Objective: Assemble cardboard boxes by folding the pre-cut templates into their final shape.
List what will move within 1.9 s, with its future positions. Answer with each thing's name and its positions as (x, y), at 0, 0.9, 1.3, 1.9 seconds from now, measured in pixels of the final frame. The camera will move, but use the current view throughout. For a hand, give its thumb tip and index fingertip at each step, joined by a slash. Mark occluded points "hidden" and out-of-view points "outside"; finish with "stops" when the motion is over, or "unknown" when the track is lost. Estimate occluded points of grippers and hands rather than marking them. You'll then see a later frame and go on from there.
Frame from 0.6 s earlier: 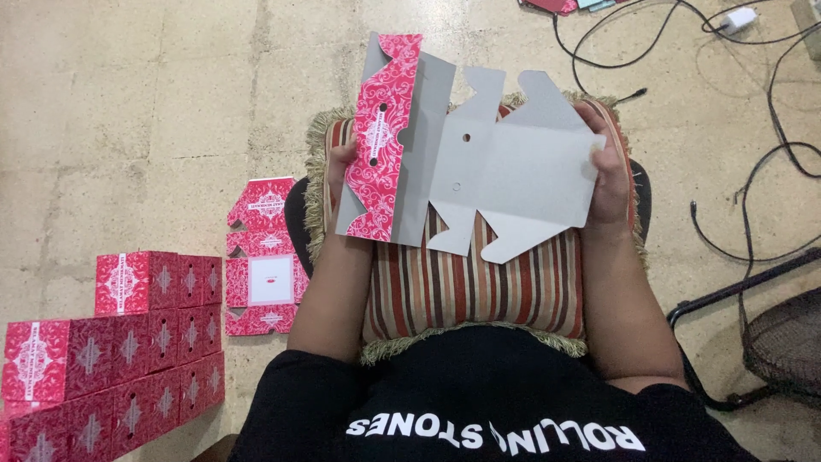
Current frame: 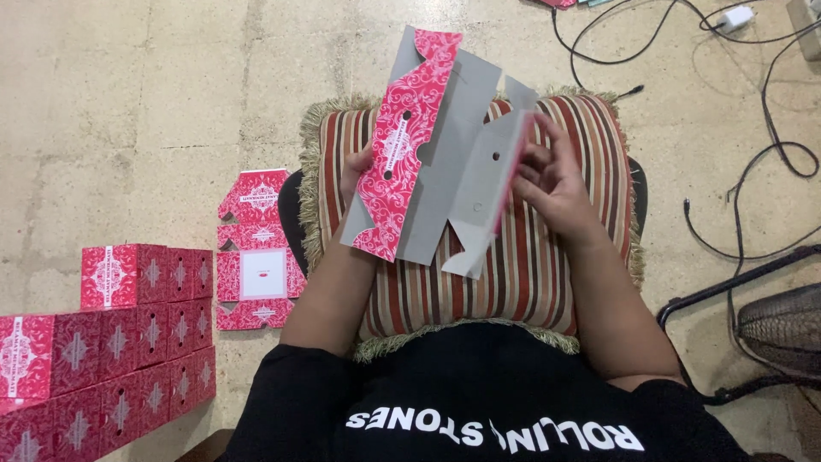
left hand: (365, 136)/(406, 126) (390, 137)/(436, 136) (390, 134)/(432, 132) (396, 131)/(430, 123)
right hand: (515, 190)/(542, 112) (520, 155)/(542, 181) (533, 145)/(537, 181) (515, 158)/(519, 181)

